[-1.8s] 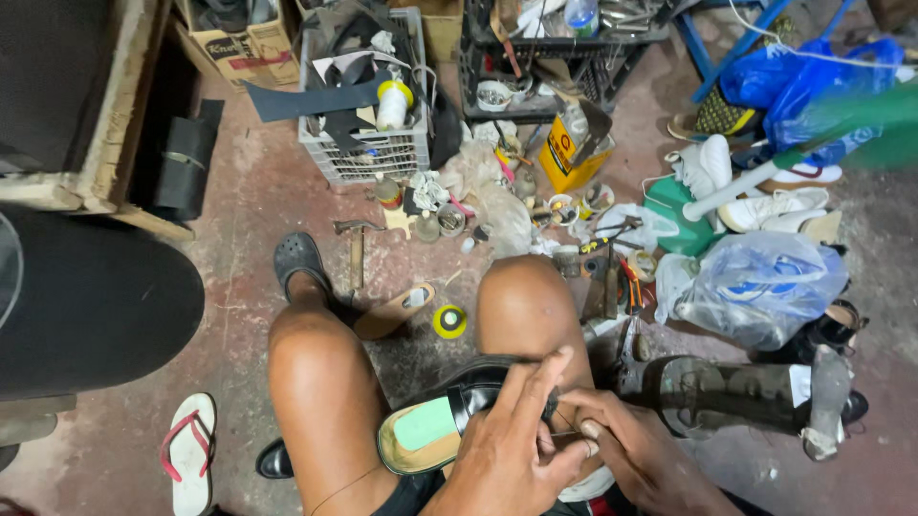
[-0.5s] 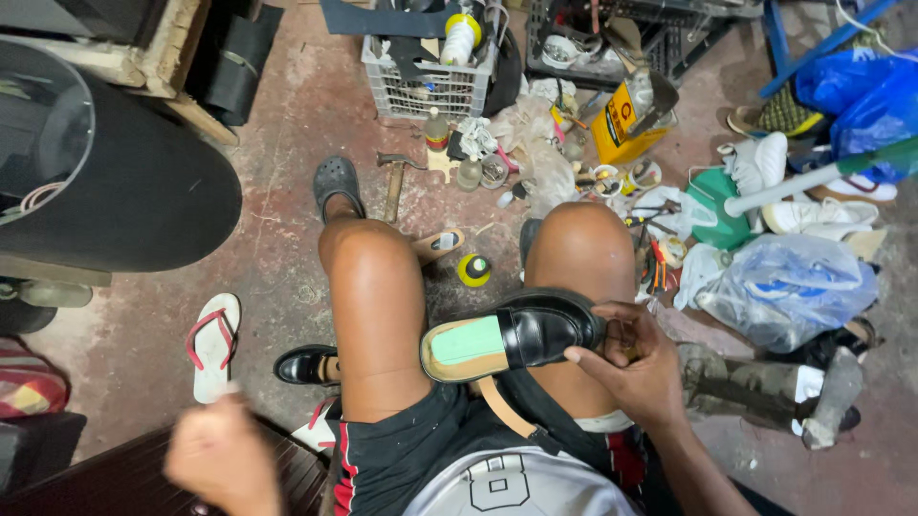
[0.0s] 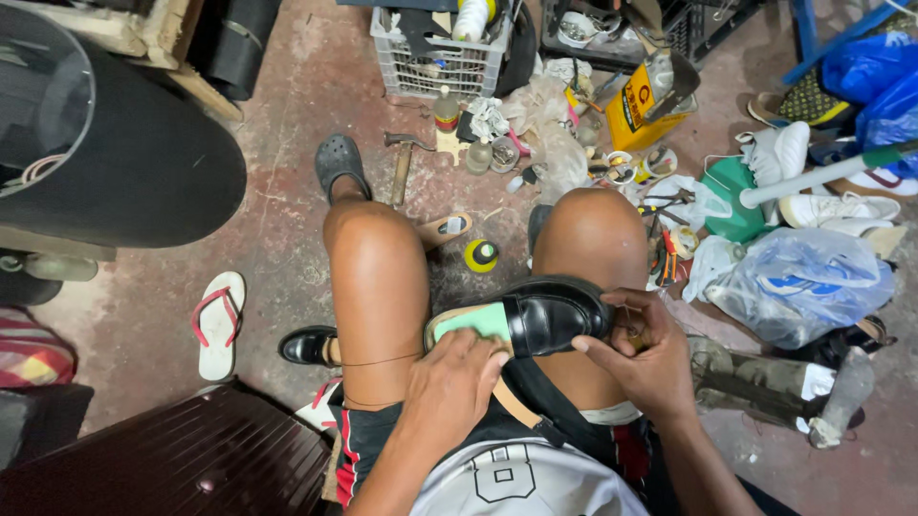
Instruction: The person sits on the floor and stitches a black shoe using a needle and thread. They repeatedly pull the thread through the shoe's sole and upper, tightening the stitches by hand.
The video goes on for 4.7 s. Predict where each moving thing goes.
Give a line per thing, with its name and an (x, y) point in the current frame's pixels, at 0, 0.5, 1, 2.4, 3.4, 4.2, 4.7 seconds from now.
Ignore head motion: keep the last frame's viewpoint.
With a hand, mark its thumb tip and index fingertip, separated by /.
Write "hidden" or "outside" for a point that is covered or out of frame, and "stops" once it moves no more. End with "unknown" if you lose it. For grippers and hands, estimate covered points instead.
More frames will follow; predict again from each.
black leather loafer: (519, 324) (536, 324) (538, 322) (562, 318) (556, 305) (553, 305) (543, 315)
brass-handled stitching awl: (633, 331) (656, 334) (685, 337) (716, 382) (667, 350) (664, 352) (684, 367)
black sewing thread: (380, 361) (392, 359) (411, 349) (415, 347) (415, 347) (415, 347) (407, 345)
left hand: (493, 358)/(486, 345) (508, 337)/(486, 356) (515, 346)/(508, 346) (576, 333)/(578, 318) (600, 340)/(598, 326) (603, 336)/(593, 321) (523, 320)/(509, 334)
right hand: (580, 345)/(607, 302) (639, 399)/(667, 307) (683, 338)/(678, 351) (686, 366)/(676, 345) (683, 363)/(663, 336) (652, 371)/(656, 341) (794, 332)/(798, 306)

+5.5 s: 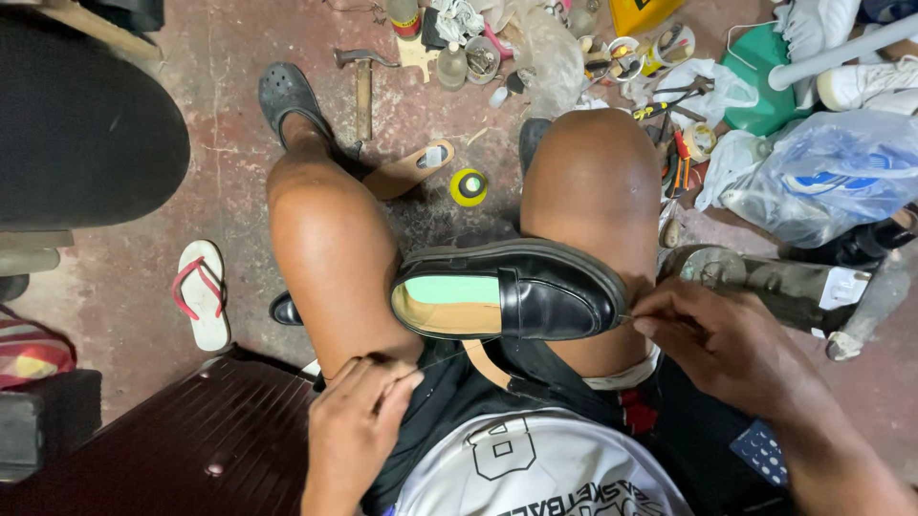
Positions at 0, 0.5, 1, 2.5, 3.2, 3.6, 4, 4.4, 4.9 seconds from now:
black leather loafer: (508, 294) (511, 292) (507, 281) (524, 292) (544, 292) (558, 292) stops
brass-handled stitching awl: (645, 320) (640, 320) hidden hidden (699, 329) (698, 330) (709, 324) (699, 352) (802, 342)
black sewing thread: (438, 364) (365, 355) (345, 359) (658, 310) (690, 311) (675, 323) (694, 317) (659, 285) (742, 325)
left hand: (414, 379)/(400, 370) (489, 317)/(501, 313) (530, 307)/(546, 314) (514, 322)/(534, 320) (672, 327)/(674, 314) (655, 339)/(678, 296) (697, 331)/(702, 317) (656, 300)/(658, 285) (684, 351)/(724, 262)
right hand: (641, 324)/(644, 313) (652, 333)/(650, 321) (636, 323)/(642, 303) (678, 311)/(752, 281) (673, 363)/(709, 322) (664, 349)/(666, 306) (675, 332)/(680, 310) (653, 354)/(666, 312) (800, 361)/(783, 364)

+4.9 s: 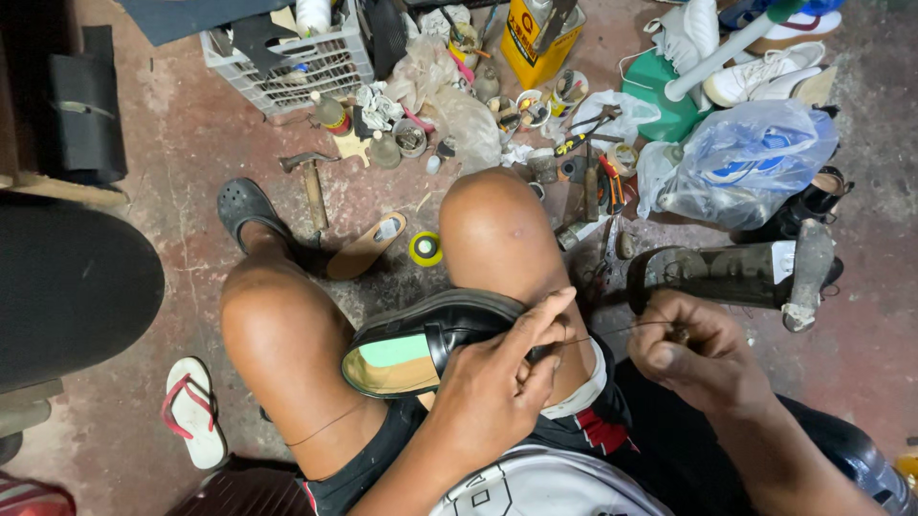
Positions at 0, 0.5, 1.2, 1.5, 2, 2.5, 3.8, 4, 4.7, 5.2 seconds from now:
brass-handled stitching awl: (677, 333) (686, 307) (707, 236) (872, 150) hidden hidden (579, 321) (569, 321) (573, 334) (586, 350)
black sewing thread: (595, 334) (575, 352) (596, 315) (598, 343) (563, 360) (564, 376) (349, 424) (295, 431) stops
left hand: (557, 368)/(561, 286) (585, 381)/(534, 279) (597, 406)/(544, 283) (603, 419)/(551, 287) (615, 428)/(556, 286) (616, 419)/(567, 288) (127, 481)/(112, 491) (344, 392)/(353, 369) (354, 373)/(370, 377) (405, 374)/(394, 376)
right hand: (662, 353)/(657, 358) (655, 321)/(650, 325) (676, 220)/(681, 219) (848, 153)/(851, 160) (876, 203)/(882, 186) (589, 355)/(565, 323) (529, 353)/(545, 297) (523, 354)/(534, 294) (532, 369)/(535, 292) (555, 370)/(552, 329)

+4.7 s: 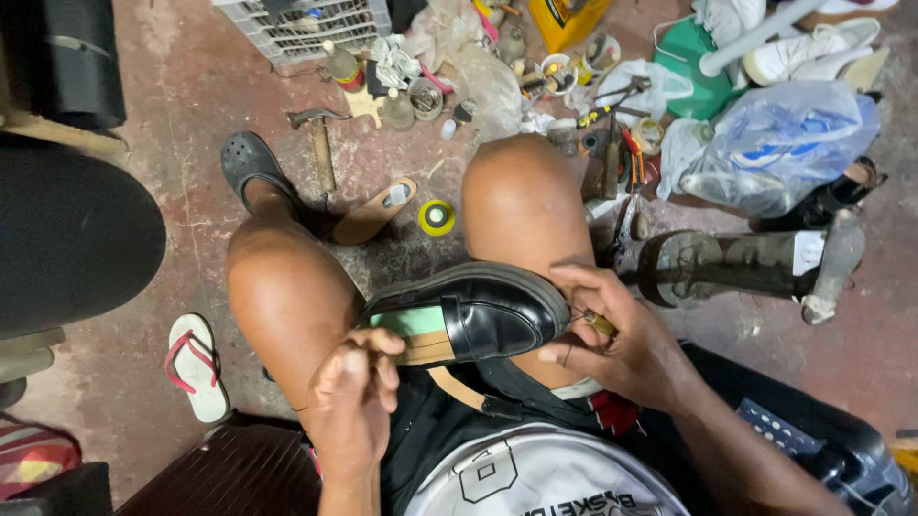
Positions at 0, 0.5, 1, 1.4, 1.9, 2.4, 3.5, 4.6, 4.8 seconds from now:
black leather loafer: (466, 315) (467, 315) (461, 318) (431, 310) (448, 311) (468, 335) (465, 309) (456, 302) (462, 299)
brass-handled stitching awl: (598, 324) (609, 340) (627, 325) (530, 323) (578, 272) hidden (593, 341) (599, 333) (612, 332)
black sewing thread: (304, 409) (305, 406) (324, 400) (302, 402) (306, 400) (579, 315) (360, 390) (392, 367) (341, 348)
left hand: (366, 351)/(383, 356) (420, 355)/(408, 356) (432, 344)/(424, 342) (418, 342)/(384, 374) (419, 334)/(409, 350) (474, 345)/(479, 332) (515, 344)/(509, 329) (361, 343)/(370, 337) (235, 389)/(216, 392)
right hand: (552, 358)/(560, 277) (574, 359)/(573, 315) (620, 334)/(613, 344) (496, 303)/(517, 316) (570, 264)/(578, 288) (745, 233)/(735, 218) (630, 367)/(596, 335) (577, 344)/(581, 329) (591, 337)/(589, 319)

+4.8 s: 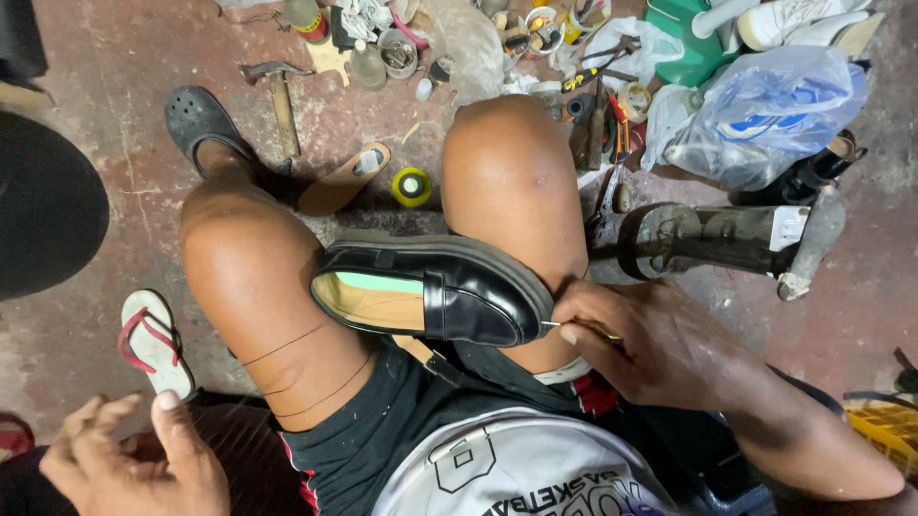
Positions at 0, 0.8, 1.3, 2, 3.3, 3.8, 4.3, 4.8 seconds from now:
black leather loafer: (430, 291) (434, 299) (439, 292) (443, 299) (428, 285) (411, 283) (444, 295) (435, 297)
brass-handled stitching awl: (594, 330) (582, 329) (563, 323) (600, 338) (550, 302) (563, 310) (577, 318) hidden
black sewing thread: (294, 347) (264, 383) (313, 365) (304, 364) (298, 351) (266, 356) (291, 359) (271, 364)
left hand: (170, 395)/(148, 399) (355, 336)/(381, 336) (465, 328)/(443, 332) (440, 318)/(455, 317) (453, 313)/(450, 317) (418, 317)/(438, 306) (441, 332)/(460, 326) (460, 331)/(476, 328)
right hand: (571, 334)/(569, 315) (575, 334)/(567, 320) (566, 333)/(590, 322) (611, 352)/(590, 321) (593, 359)/(554, 297) (538, 314)/(529, 290) (587, 335)/(591, 323) (561, 332)/(564, 320)

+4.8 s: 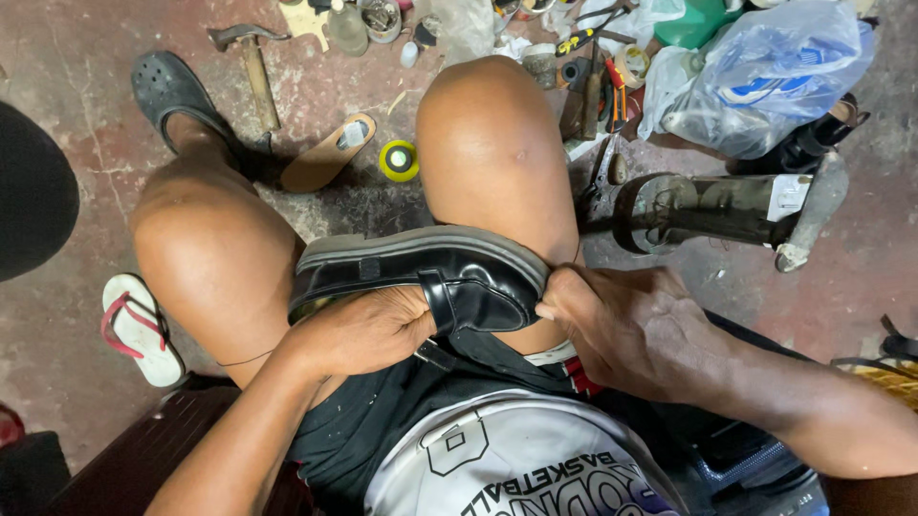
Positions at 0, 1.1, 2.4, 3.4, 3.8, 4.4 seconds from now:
black leather loafer: (423, 281) (420, 273) (452, 272) (432, 289) (430, 284) (450, 291)
brass-handled stitching awl: hidden (606, 267) (676, 294) (832, 157) (787, 203) (687, 304)
black sewing thread: (247, 360) (576, 266) (606, 267) (579, 296) (581, 305) (592, 300)
left hand: (449, 316)/(466, 312) (426, 305)/(435, 299) (585, 279)/(587, 264) (631, 379)/(619, 211) (636, 372)/(617, 196) (448, 347)/(439, 289)
right hand: (555, 317)/(558, 305) (554, 292)/(636, 263) (681, 380)/(646, 304) (789, 153)/(809, 153) (784, 217)/(754, 210) (669, 329)/(660, 245)

